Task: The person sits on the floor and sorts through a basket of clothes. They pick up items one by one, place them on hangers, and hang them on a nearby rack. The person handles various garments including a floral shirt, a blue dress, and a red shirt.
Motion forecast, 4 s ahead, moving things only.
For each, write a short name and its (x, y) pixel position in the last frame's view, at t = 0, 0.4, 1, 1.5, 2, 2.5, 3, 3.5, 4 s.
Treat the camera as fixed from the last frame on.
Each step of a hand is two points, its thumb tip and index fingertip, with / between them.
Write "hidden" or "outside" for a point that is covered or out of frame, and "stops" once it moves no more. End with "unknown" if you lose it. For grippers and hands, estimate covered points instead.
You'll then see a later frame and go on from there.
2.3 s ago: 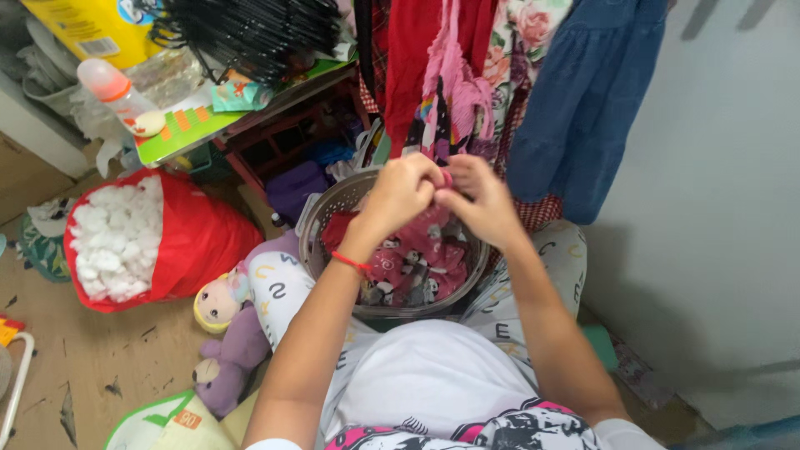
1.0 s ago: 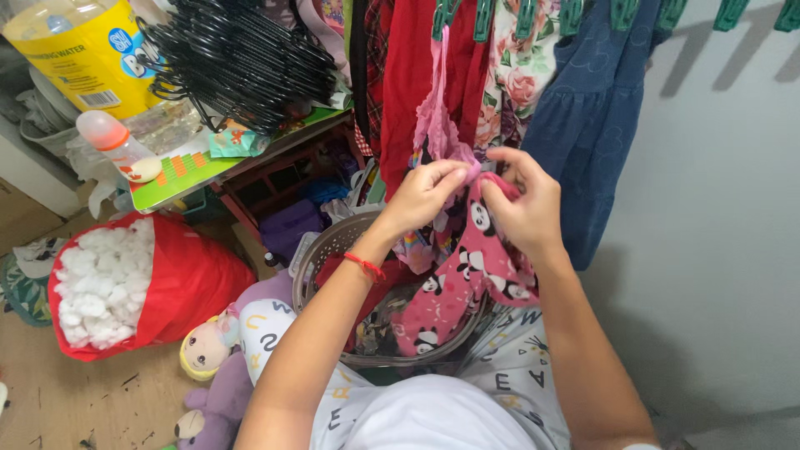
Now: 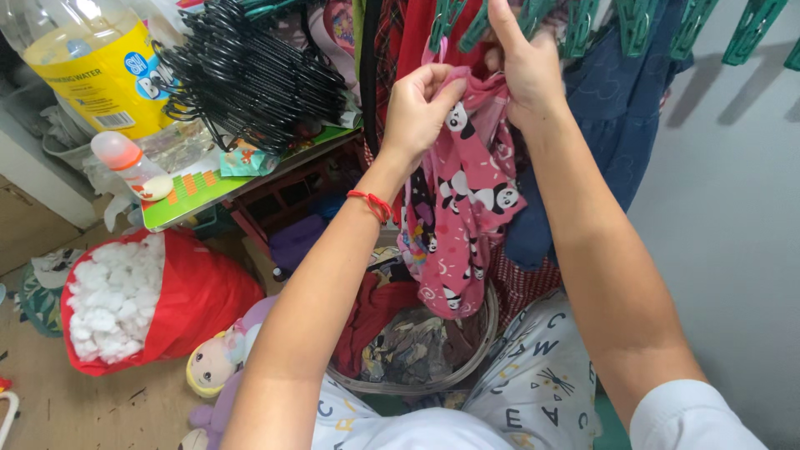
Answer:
pink panda-print garment: (465, 194) (442, 196) (435, 189) (452, 207) (457, 173) stops
brownish-mauve underwear: (465, 335) (465, 335) (465, 335) (465, 335) (465, 335) (465, 335) (439, 332) (395, 276) (364, 279)
red shirt: (372, 319) (372, 319) (372, 319) (372, 319) (340, 292) (345, 278) (333, 275) (340, 278) (340, 278)
left hand: (462, 82)/(467, 77) (448, 64)/(449, 58) (442, 33)/(417, 1) (414, 178)/(413, 149) (374, 333)/(365, 298) (353, 308)/(355, 299) (348, 305)/(350, 286) (347, 285)/(351, 277) (306, 276)/(318, 268)
right hand: (494, 4)/(488, 25) (492, 6)/(486, 21) (485, 16)/(487, 24) (464, 160)/(492, 122) (402, 309)/(381, 298) (434, 294)/(434, 292) (413, 318)/(422, 313) (423, 233)/(426, 216) (412, 247)/(406, 233)

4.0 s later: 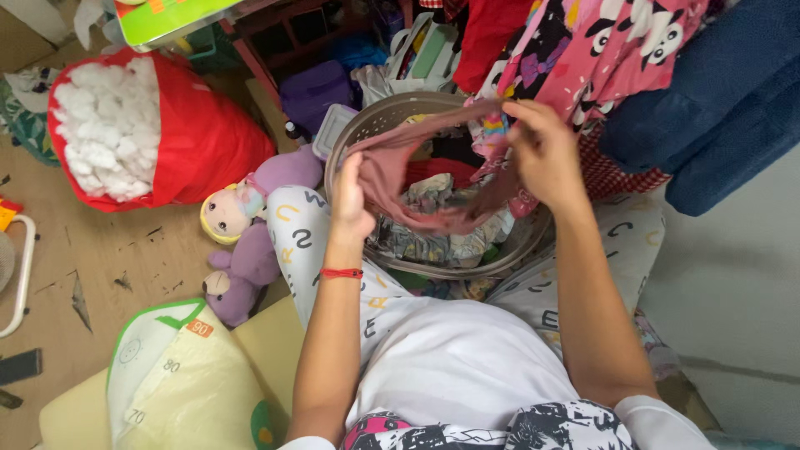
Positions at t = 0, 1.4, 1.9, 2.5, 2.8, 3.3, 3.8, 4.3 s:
brownish-mauve underwear: (425, 169) (478, 168) (516, 200) (497, 254) stops
red shirt: (435, 172) (435, 172) (404, 158) (399, 170) (352, 108) (331, 2) (417, 206) (423, 212)
left hand: (353, 158)/(366, 148) (384, 121)/(396, 124) (396, 202)/(382, 174) (414, 184)/(419, 170) (350, 112)/(353, 100) (304, 39)/(298, 25) (381, 204)/(368, 177) (382, 214)/(375, 205)
right hand: (510, 134)/(506, 113) (607, 94)/(593, 90) (525, 119)/(520, 115) (465, 185)/(440, 158) (453, 145)/(446, 128) outside (454, 154)/(458, 130) (462, 175)/(462, 166)

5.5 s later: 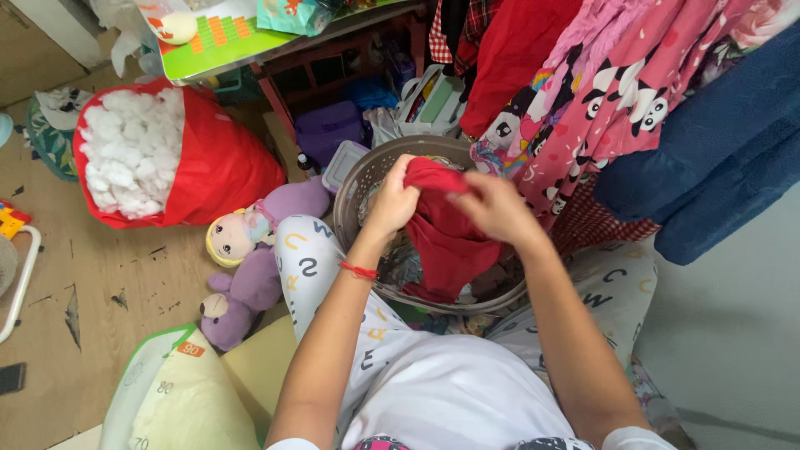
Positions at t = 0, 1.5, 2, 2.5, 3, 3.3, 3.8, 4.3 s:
red shirt: (448, 228) (446, 234) (529, 142) (448, 202) (467, 183) (449, 222) (463, 228) (459, 228)
left hand: (418, 184)/(423, 161) (450, 191)/(456, 183) (415, 232)/(404, 225) (376, 153)/(385, 145) (393, 167)/(393, 149) (407, 164)/(424, 157) (431, 207)/(427, 189) (442, 202)/(441, 194)
right hand: (458, 197)/(463, 183) (471, 195)/(470, 195) (782, 24)/(755, 70) (505, 158)/(518, 143) (539, 100)/(513, 100) (475, 175)/(482, 157) (517, 152)/(479, 160) (502, 170)/(485, 166)

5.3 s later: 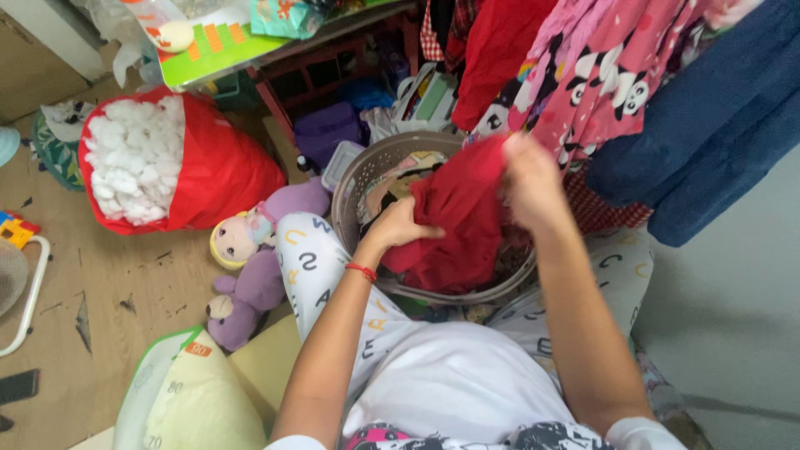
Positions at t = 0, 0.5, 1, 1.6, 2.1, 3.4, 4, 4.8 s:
red shirt: (460, 219) (444, 223) (410, 81) (434, 184) (435, 196) (428, 200) (453, 185) (432, 205)
left hand: (438, 230)/(432, 209) (411, 181)/(412, 166) outside (412, 211)/(407, 201) (393, 165)/(395, 169) (422, 225)/(421, 197) (412, 202)/(402, 188) (395, 217)/(399, 210)
right hand: (510, 142)/(508, 153) (457, 193)/(466, 163) (526, 116)/(514, 95) (473, 209)/(475, 202) (478, 173)/(478, 161) (444, 225)/(447, 209) (542, 117)/(526, 111) (468, 193)/(467, 173)

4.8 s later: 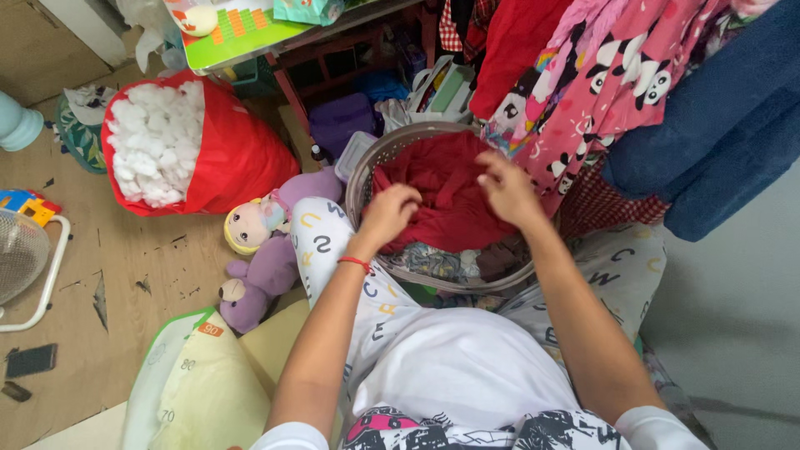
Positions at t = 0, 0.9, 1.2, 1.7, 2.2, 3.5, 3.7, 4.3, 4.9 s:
red shirt: (444, 190) (435, 189) (435, 160) (442, 154) (421, 191) (475, 65) outside outside outside
left hand: (406, 201)/(411, 194) (430, 200)/(429, 190) (410, 80)/(424, 79) (280, 22)/(289, 12) (404, 240)/(402, 205) outside outside outside outside
right hand: (479, 180)/(479, 159) (472, 190)/(474, 181) (472, 193)/(481, 148) (552, 90)/(551, 79) (481, 198)/(479, 183) (525, 10)/outside outside outside outside

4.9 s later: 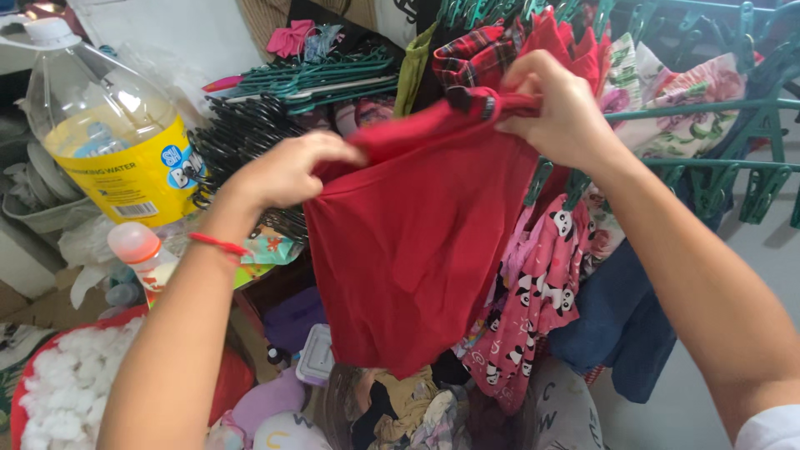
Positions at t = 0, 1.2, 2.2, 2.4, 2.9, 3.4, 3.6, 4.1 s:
red shirt: (412, 238) (420, 278) (379, 300) (393, 320) (410, 351) (394, 334) stops
black plastic hanger: hidden hidden hidden hidden hidden (345, 168) (347, 164) (309, 86)
left hand: (304, 173)/(346, 153) (371, 193)/(383, 201) (284, 253)/(296, 236) (325, 289)/(329, 268) (363, 317)/(359, 302) (342, 179)/(334, 149) stops
right hand: (496, 131)/(514, 86) (477, 140)/(473, 134) (436, 218)/(432, 205) (413, 253)/(407, 235) (366, 210)/(366, 204) (348, 170)/(351, 150) (349, 165)/(351, 148) (341, 91)/(343, 87)

